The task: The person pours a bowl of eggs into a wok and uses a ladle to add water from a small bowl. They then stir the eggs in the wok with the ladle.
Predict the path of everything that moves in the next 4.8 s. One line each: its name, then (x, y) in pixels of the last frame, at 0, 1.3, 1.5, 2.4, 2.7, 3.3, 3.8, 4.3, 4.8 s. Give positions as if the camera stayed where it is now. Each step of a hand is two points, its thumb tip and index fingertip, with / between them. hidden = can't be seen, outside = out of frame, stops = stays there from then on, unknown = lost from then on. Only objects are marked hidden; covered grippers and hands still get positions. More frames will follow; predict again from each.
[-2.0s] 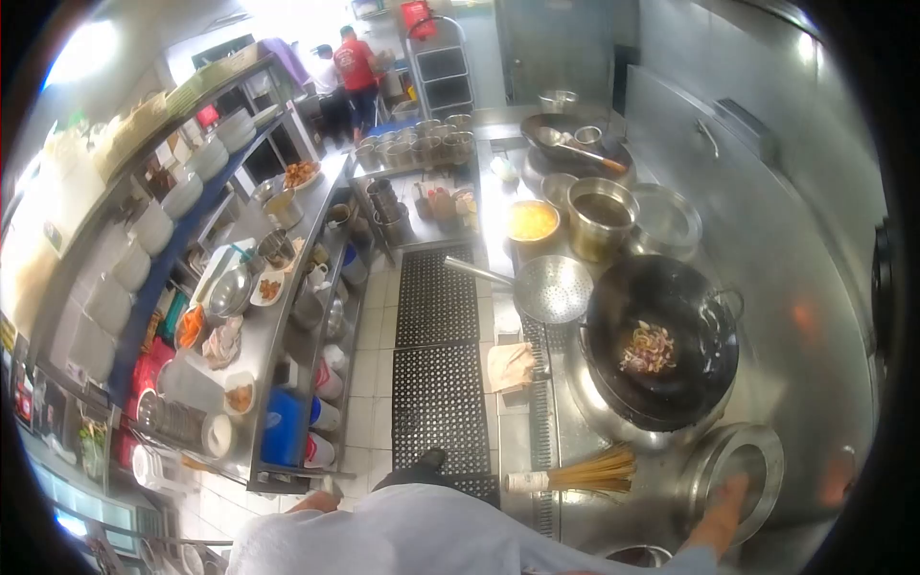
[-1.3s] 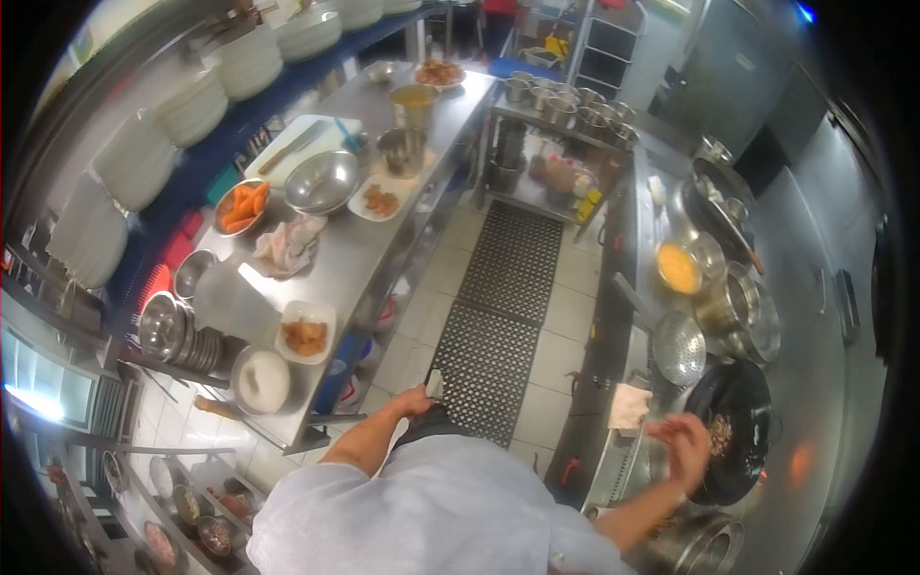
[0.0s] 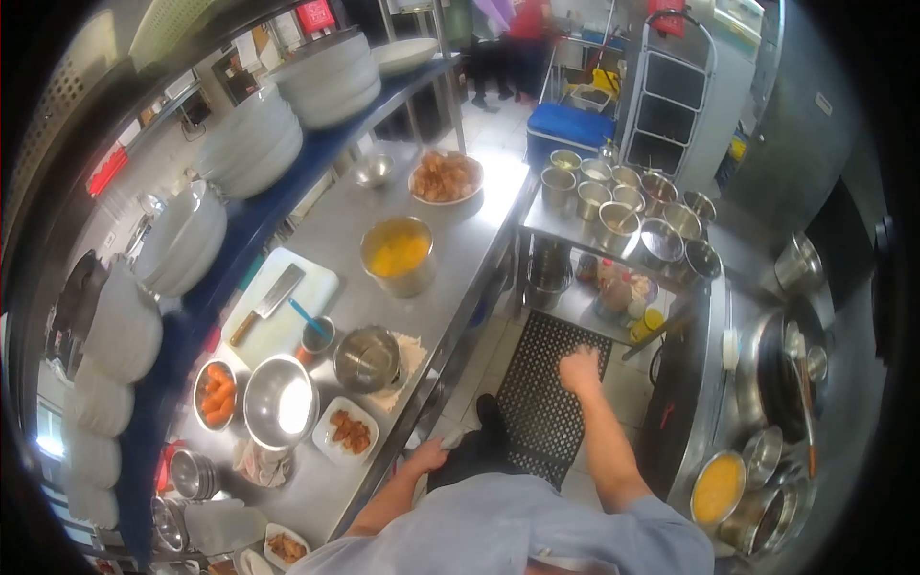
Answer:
dark grey cloth: (451, 441) hidden hidden hidden (505, 392) (533, 480) outside outside outside
piece of fried food: hidden hidden hidden (447, 85) (417, 76) hidden hidden hidden hidden
left hand: (446, 452)/(443, 440) (440, 191)/(429, 187) (436, 192)/(429, 191) (487, 209)/(471, 211) (513, 384)/(500, 399) (524, 483)/(532, 484) outside outside outside
right hand: (545, 372)/(544, 360) (436, 186)/(436, 184) (437, 183)/(436, 181) (453, 86)/(441, 80) (425, 71)/(405, 69) (372, 539)/outside (419, 467)/(416, 463) outside outside

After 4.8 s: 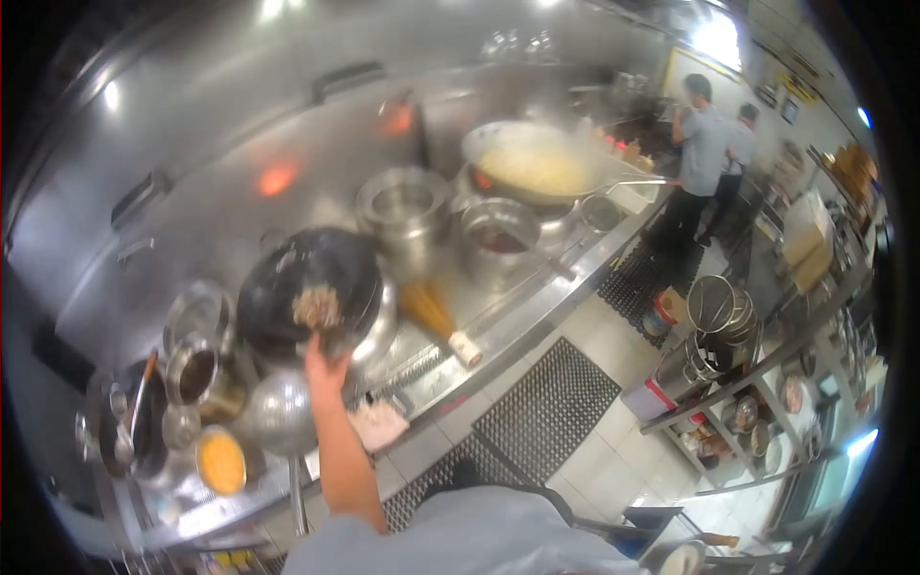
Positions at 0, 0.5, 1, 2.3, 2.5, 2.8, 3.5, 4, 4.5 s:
long-handled steel ladle: (529, 249) (521, 244) (427, 261) (344, 299) (338, 309) (356, 312) (339, 314) (338, 313) (340, 298)
dark grey cloth: (335, 345) (333, 363) (311, 357) (379, 480) (385, 465) (386, 478) (392, 490) (399, 493) (399, 494)
left hand: (315, 335)/(323, 325) (328, 358)/(324, 353) (318, 349)/(316, 347) (354, 483)/(372, 469) (356, 472)/(373, 461) (360, 480)/(375, 470) (368, 495)/(383, 483) (375, 499)/(390, 490) (374, 500)/(389, 492)
right hand: (582, 528)/(587, 525) (548, 274)/(556, 253) (502, 289)/(488, 273) (389, 326)/(383, 322) (382, 334)/(373, 328) (403, 337)/(391, 329) (374, 340)/(373, 340) (379, 339)/(374, 337) (376, 332)/(370, 328)

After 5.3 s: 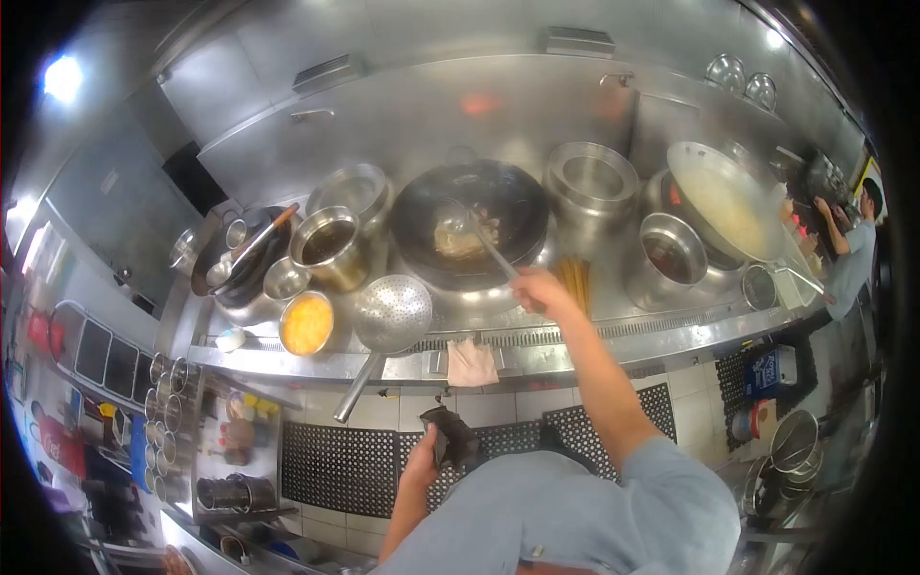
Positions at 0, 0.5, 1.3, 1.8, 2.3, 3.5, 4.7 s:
long-handled steel ladle: (489, 247) (532, 234) (500, 237) (562, 252) (608, 305) stops
dark grey cloth: (450, 434) (431, 429) (461, 273) (456, 282) (455, 273) (449, 279) (459, 279)
left hand: (431, 428)/(445, 429) (403, 419)/(428, 415) (465, 267)/(468, 262) (463, 274)/(463, 268) (459, 268)/(459, 264) (452, 273)/(453, 271) (461, 274)/(463, 271)
right hand: (513, 285)/(510, 281) (539, 284)/(539, 270) (516, 301)/(519, 278) (570, 326)/(578, 299) (625, 356)/(629, 352) (536, 401)/(537, 392) (597, 448)/(597, 443)

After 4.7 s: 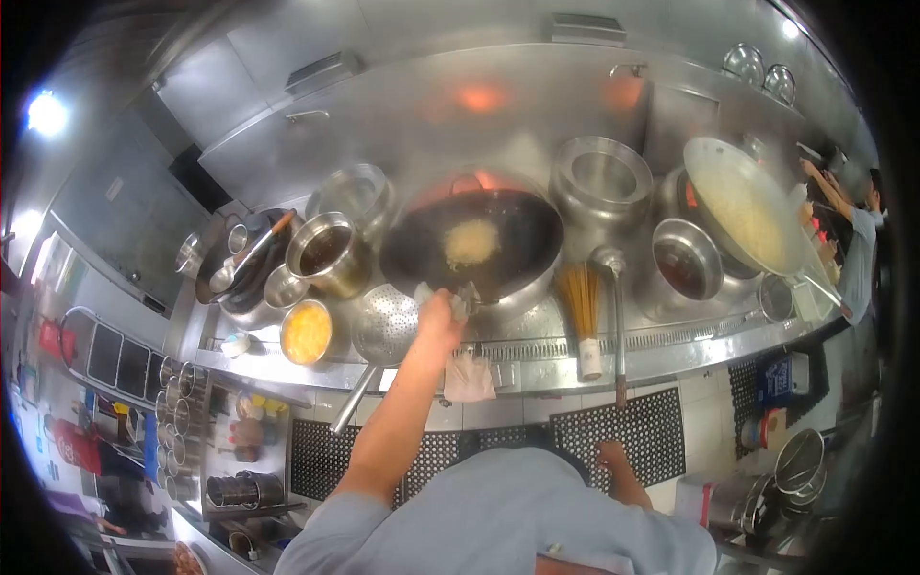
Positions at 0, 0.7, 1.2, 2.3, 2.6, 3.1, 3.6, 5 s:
black wok with loop handles: (471, 244) (468, 234) stops
long-handled steel ladle: (618, 316) (618, 316) (618, 316) (609, 274) (513, 295) (499, 261) (509, 257) (486, 255)
dark grey cloth: (450, 299) (451, 297) (453, 288) (434, 424) (440, 418) (426, 443) (426, 408) (443, 347)
left hand: (452, 294)/(454, 291) (451, 291)/(455, 287) (456, 283)/(458, 280) (424, 407)/(437, 406) (425, 408)/(436, 405) (413, 432)/(423, 428) (407, 392)/(434, 391) (421, 335)/(446, 334)
right hand: (598, 462)/(598, 457) (593, 431)/(591, 434) (590, 447)/(588, 452) (622, 371)/(624, 352) (580, 357)/(574, 336) (528, 311)/(523, 305) (528, 311)/(526, 306) (504, 305)/(502, 304)

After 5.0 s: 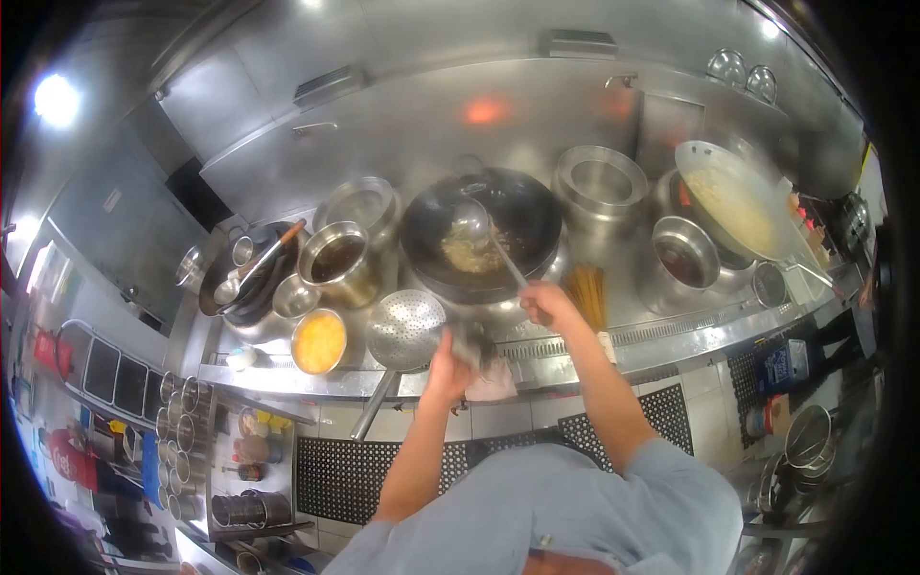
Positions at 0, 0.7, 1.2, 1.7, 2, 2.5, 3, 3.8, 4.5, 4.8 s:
long-handled steel ladle: (502, 256) (532, 260) (629, 292) (629, 309) stops
dark grey cloth: (469, 344) (478, 290) (467, 289) (478, 289) (466, 274) (464, 265) (464, 261) (467, 266) (488, 298) (467, 323)
left hand: (447, 332)/(470, 331) (479, 285)/(483, 281) (473, 288)/(475, 283) (471, 281)/(473, 279) (462, 270)/(466, 269) (460, 261)/(461, 261) (462, 257)/(462, 255) (463, 260)/(465, 260) (478, 286)/(482, 287) (451, 306)/(458, 307)
right hand: (527, 299)/(524, 299) (555, 326)/(552, 308) (635, 360)/(645, 337) (575, 408)/(574, 402) (553, 404)/(552, 394) (560, 405)/(556, 403) (559, 405)/(554, 398) (551, 410)/(550, 401) (553, 409)/(552, 402) (563, 414)/(555, 404)

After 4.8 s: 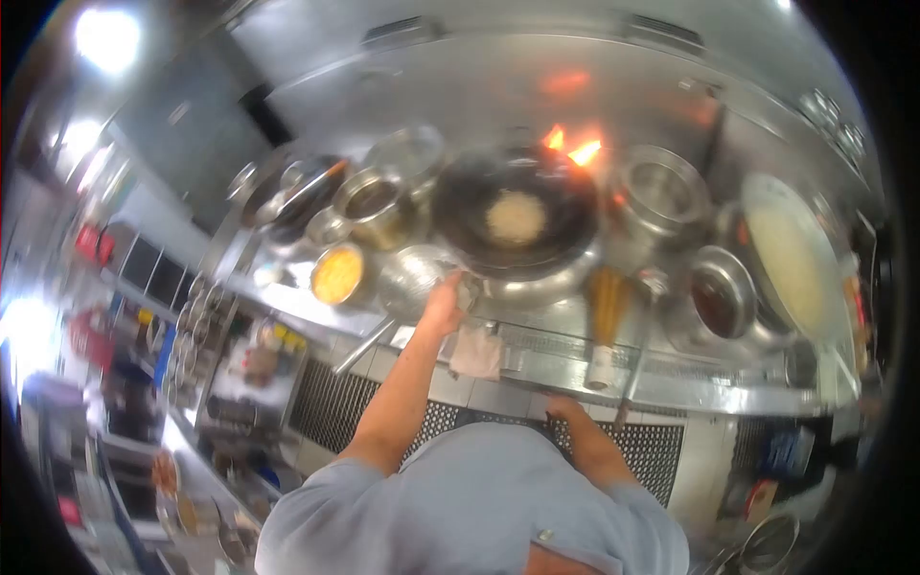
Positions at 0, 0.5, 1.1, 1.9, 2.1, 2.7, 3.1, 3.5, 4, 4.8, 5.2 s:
steel bowl of beaten eggs: (338, 273) (338, 273) (330, 276) (419, 218) (482, 190) (531, 161) (518, 157) (522, 162) (554, 162) (552, 113) (548, 127)
dark grey cloth: (466, 293) (320, 393) (321, 480) (361, 429) (370, 444) (353, 431) (355, 442) (355, 435) (358, 422) (357, 434) (359, 431)
left hand: (453, 272)/(462, 275) (308, 381)/(313, 379) (318, 467)/(321, 471) (366, 424)/(367, 421) (378, 443)/(379, 439) (359, 430)/(362, 428) (370, 447)/(369, 446) (366, 437)/(366, 438) (370, 427)/(371, 426) (373, 439)/(371, 435) (372, 438)/(371, 436)
right hand: (547, 414)/(545, 401) (419, 365)/(412, 350) (350, 284)/(359, 275) (454, 230)/(462, 218) (516, 200)/(518, 190) (559, 168)/(557, 166) (547, 162)/(546, 159) (556, 168)/(556, 167) (585, 165)/(588, 165) (583, 121)/(592, 110) (577, 130)/(581, 126)

